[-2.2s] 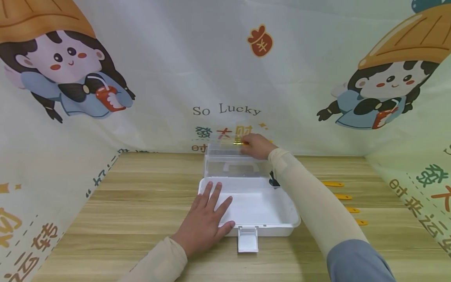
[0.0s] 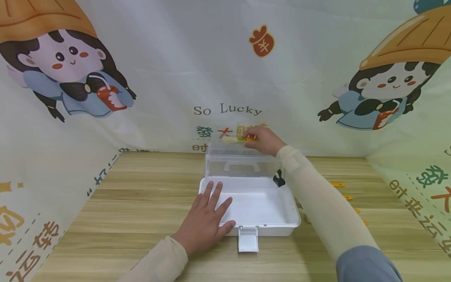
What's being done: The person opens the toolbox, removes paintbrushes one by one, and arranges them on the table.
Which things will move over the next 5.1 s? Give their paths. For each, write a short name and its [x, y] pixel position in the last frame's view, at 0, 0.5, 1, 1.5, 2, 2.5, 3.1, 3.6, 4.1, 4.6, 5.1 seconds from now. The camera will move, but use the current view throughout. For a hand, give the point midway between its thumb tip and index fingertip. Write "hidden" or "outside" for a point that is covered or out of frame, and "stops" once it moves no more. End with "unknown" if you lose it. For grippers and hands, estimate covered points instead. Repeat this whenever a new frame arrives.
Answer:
paintbrush with orange handle: [248, 139] [256, 142] [276, 152] [299, 171] [324, 195] [337, 222] [341, 232] [343, 234] stops
right hand: [237, 142] [245, 145] [263, 154] [284, 171] [304, 194] [317, 218] [320, 229] [320, 231] [320, 231] [312, 206] [272, 161]

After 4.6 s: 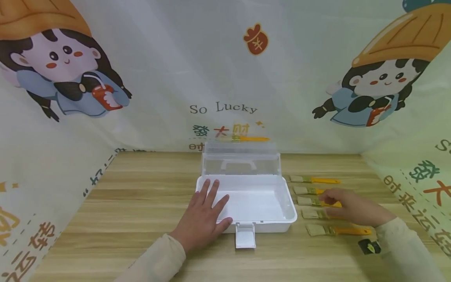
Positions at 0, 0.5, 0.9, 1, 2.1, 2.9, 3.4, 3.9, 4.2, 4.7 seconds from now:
right hand: [308, 202] [268, 158] [245, 143] [243, 141] [231, 141] [232, 143] [232, 145] stops

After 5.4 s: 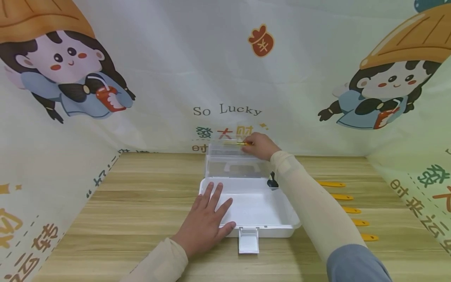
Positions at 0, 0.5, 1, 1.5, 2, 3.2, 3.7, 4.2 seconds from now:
paintbrush with orange handle: [248, 143] [248, 143] [248, 139] [254, 133] [270, 145] [338, 219] [349, 244] [350, 253]
right hand: [236, 148] [235, 145] [237, 142] [242, 137] [258, 148] [318, 217] [328, 240] [327, 248]

